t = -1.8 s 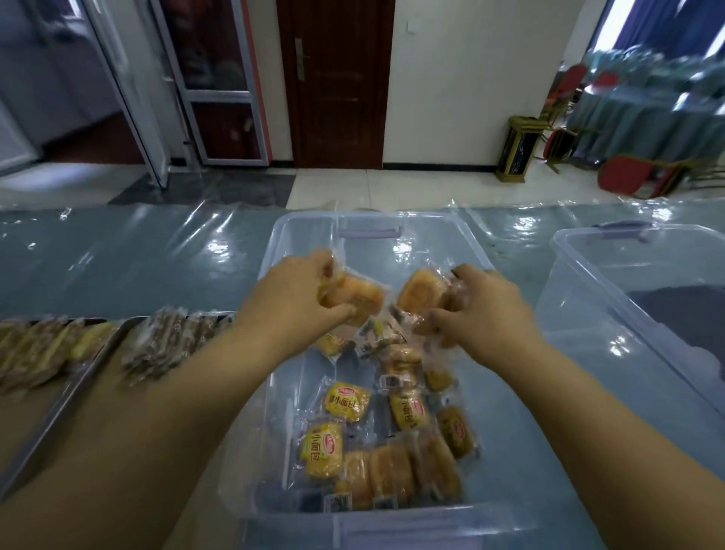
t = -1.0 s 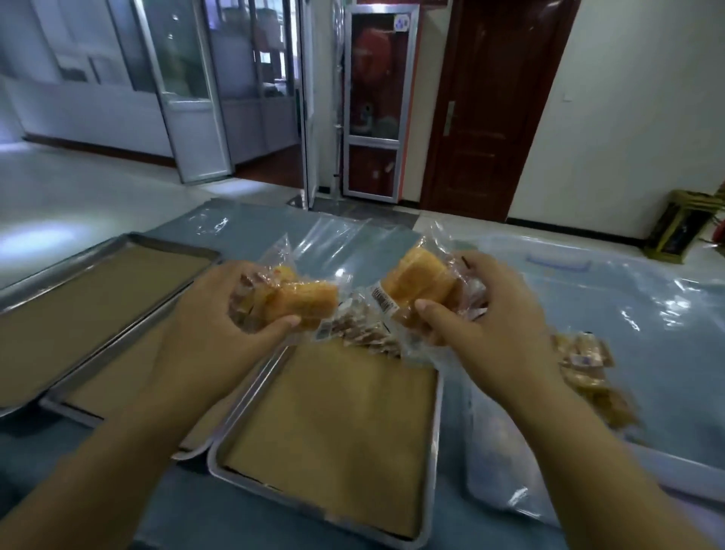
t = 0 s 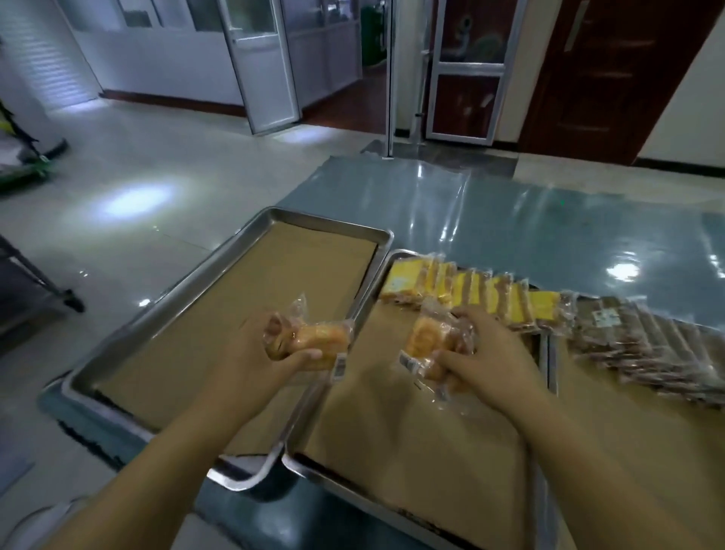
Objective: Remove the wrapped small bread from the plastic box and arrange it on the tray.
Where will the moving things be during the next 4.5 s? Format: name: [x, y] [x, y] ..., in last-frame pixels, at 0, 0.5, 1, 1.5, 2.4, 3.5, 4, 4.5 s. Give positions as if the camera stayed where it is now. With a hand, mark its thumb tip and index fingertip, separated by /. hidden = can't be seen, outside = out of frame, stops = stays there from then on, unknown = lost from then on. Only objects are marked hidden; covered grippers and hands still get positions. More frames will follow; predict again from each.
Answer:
pair of wrapped small breads: [312, 340] [283, 276] [308, 223] [331, 245] [342, 237] [337, 244] [337, 244] hidden
pair of wrapped small breads: [435, 346] [360, 281] [349, 251] [361, 247] [368, 247] [362, 254] [362, 254] hidden
left hand: [320, 356]/[295, 339] [285, 278]/[272, 269] [311, 224]/[300, 216] [329, 263]/[336, 239] [340, 249]/[342, 228] [357, 337]/[365, 312] [601, 510]/[603, 452] outside
right hand: [433, 356]/[442, 314] [359, 270]/[367, 251] [350, 236]/[355, 231] [353, 245]/[371, 221] [361, 251]/[367, 241] [438, 345]/[452, 328] outside outside

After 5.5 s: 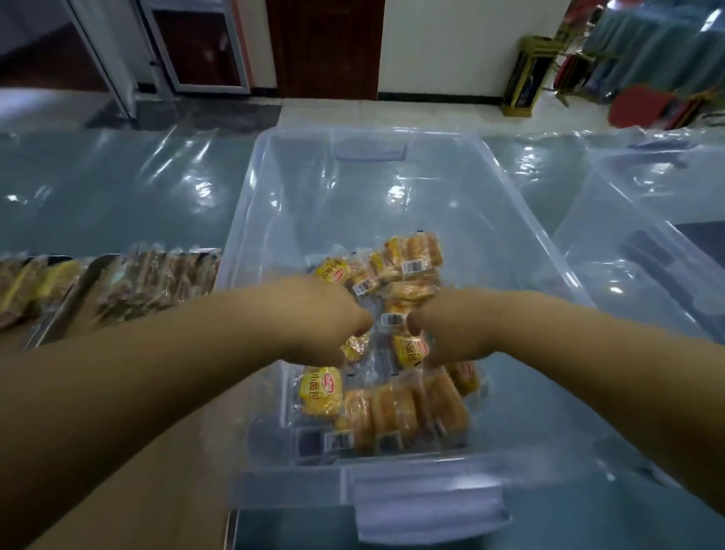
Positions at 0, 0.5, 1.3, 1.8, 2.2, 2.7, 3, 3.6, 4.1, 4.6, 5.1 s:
pair of wrapped small breads: [335, 403] [335, 403] [357, 413] [348, 415] [359, 338] [261, 254] outside hidden outside outside outside
pair of wrapped small breads: [399, 411] [399, 411] [437, 385] [431, 368] [425, 303] [419, 224] [156, 233] outside outside outside outside
left hand: [344, 358]/[362, 330] [333, 368]/[356, 361] [346, 396]/[388, 376] [332, 407]/[367, 383] [351, 348]/[349, 318] [304, 284]/[256, 231] outside outside outside outside outside
right hand: [420, 364]/[413, 337] [414, 388]/[412, 370] [456, 359]/[448, 355] [445, 351]/[441, 350] [447, 303]/[441, 293] [434, 229]/[444, 186] [226, 249]/[225, 175] outside outside outside outside

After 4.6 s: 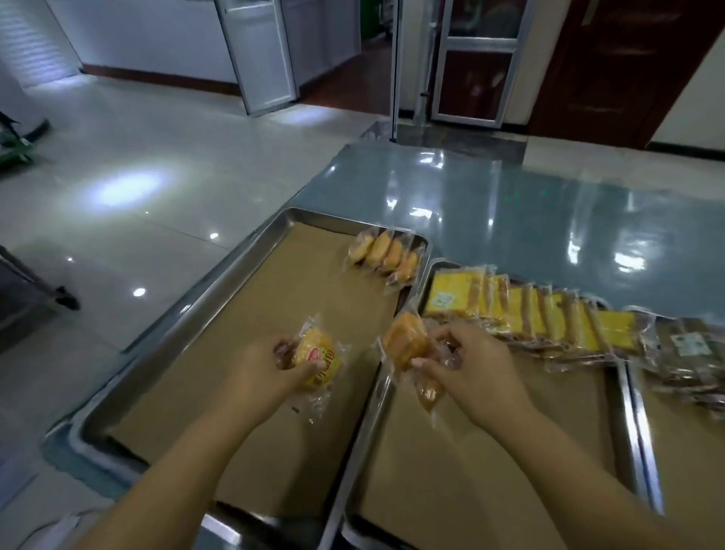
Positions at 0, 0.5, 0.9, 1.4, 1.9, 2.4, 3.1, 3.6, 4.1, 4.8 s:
pair of wrapped small breads: [315, 358] [283, 279] [291, 226] [303, 225] [311, 232] [318, 231] [315, 234] [315, 234] hidden hidden
pair of wrapped small breads: [412, 352] [335, 274] [316, 218] [332, 238] [332, 237] [339, 233] [338, 240] [338, 240] hidden hidden
left hand: [320, 366]/[306, 355] [284, 278]/[276, 263] [292, 215]/[292, 205] [308, 235]/[307, 207] [304, 253]/[312, 224] [314, 250]/[320, 219] [296, 281]/[305, 261] [453, 439]/[463, 401] outside unknown
right hand: [411, 366]/[424, 351] [330, 276]/[337, 267] [312, 230]/[315, 223] [323, 265]/[321, 250] [322, 251]/[324, 238] [333, 244]/[335, 228] [352, 286]/[363, 274] [614, 503]/[623, 463] outside unknown

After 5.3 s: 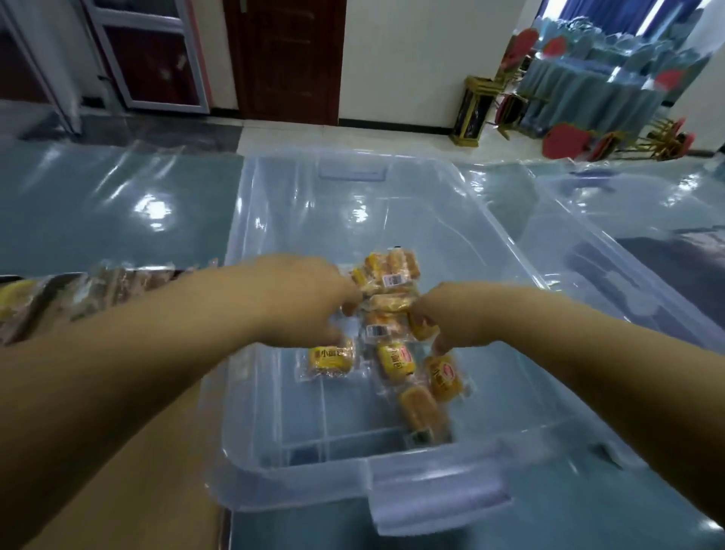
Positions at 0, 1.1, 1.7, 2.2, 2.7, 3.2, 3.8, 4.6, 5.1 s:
pair of wrapped small breads: [331, 359] [344, 369] [377, 340] [389, 334] [371, 323] [351, 237] outside outside outside
pair of wrapped small breads: [433, 395] [443, 385] [424, 415] [423, 425] [436, 406] [437, 279] [61, 244] outside outside
left hand: [349, 341]/[353, 315] [335, 355]/[341, 336] [385, 348]/[381, 305] [402, 334]/[386, 300] [386, 329]/[372, 302] [345, 262]/[363, 211] outside unknown
right hand: [431, 352]/[420, 329] [440, 338]/[442, 334] [422, 389]/[402, 372] [411, 401]/[402, 388] [435, 378]/[423, 367] [460, 269]/[446, 247] [136, 272]/[115, 208] outside outside

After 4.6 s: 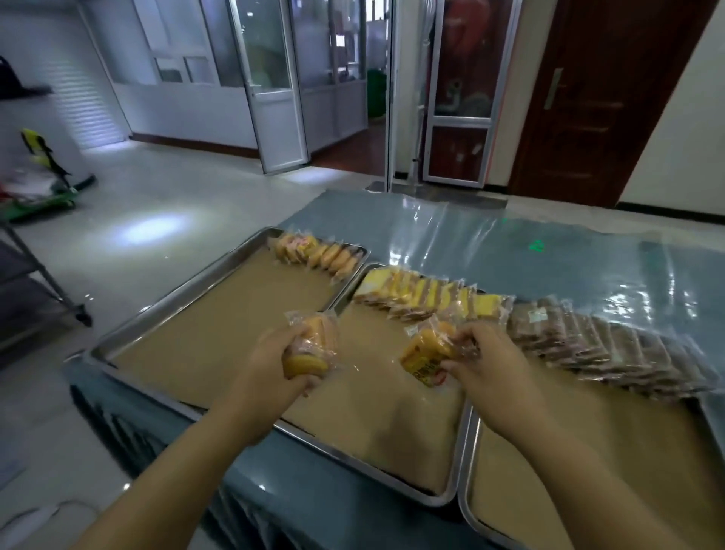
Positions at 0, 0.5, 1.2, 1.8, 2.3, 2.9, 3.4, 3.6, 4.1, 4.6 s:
pair of wrapped small breads: [309, 347] [247, 305] [272, 274] [308, 290] [309, 283] [317, 274] [310, 277] stops
pair of wrapped small breads: [431, 350] [323, 293] [323, 297] [326, 294] [321, 288] [328, 281] stops
left hand: [315, 380]/[312, 324] [256, 316]/[250, 288] [269, 274]/[269, 260] [304, 280]/[301, 265] [297, 289]/[304, 267] [305, 282]/[311, 260] [282, 296]/[291, 282] [288, 296]/[296, 284] [359, 332]/[368, 312] [524, 384]/[528, 360]
right hand: [439, 363]/[450, 348] [326, 295]/[327, 280] [323, 279]/[327, 279] [326, 275]/[338, 263] [305, 298]/[326, 266] [319, 286]/[336, 259] [309, 295]/[326, 275] [317, 308]/[333, 295] [431, 374]/[451, 359] [701, 457]/[709, 420]

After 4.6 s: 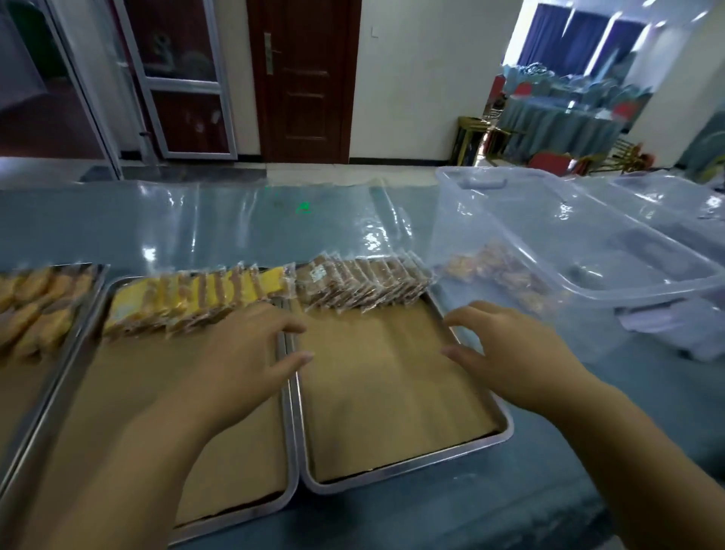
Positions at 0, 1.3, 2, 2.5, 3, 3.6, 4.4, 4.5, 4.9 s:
pair of wrapped small breads: hidden [517, 242] [479, 263] [475, 278] [475, 276] [484, 259] [533, 184] [505, 202] [272, 359]
pair of wrapped small breads: hidden [545, 271] [532, 268] [532, 275] [527, 290] [553, 260] [629, 171] [618, 182] [416, 310]
left hand: [316, 353]/[313, 328] [514, 234]/[506, 231] [474, 264]/[467, 248] [482, 282]/[464, 272] [489, 273]/[458, 256] [497, 259]/[477, 252] [538, 181]/[511, 161] [507, 198]/[479, 183] [289, 344]/[225, 326]
right hand: [435, 342]/[433, 313] [544, 249]/[536, 245] [543, 268]/[533, 260] [535, 271]/[517, 273] [520, 286]/[513, 279] [542, 262]/[551, 255] [594, 173]/[598, 161] [584, 187]/[582, 171] [399, 311]/[400, 285]

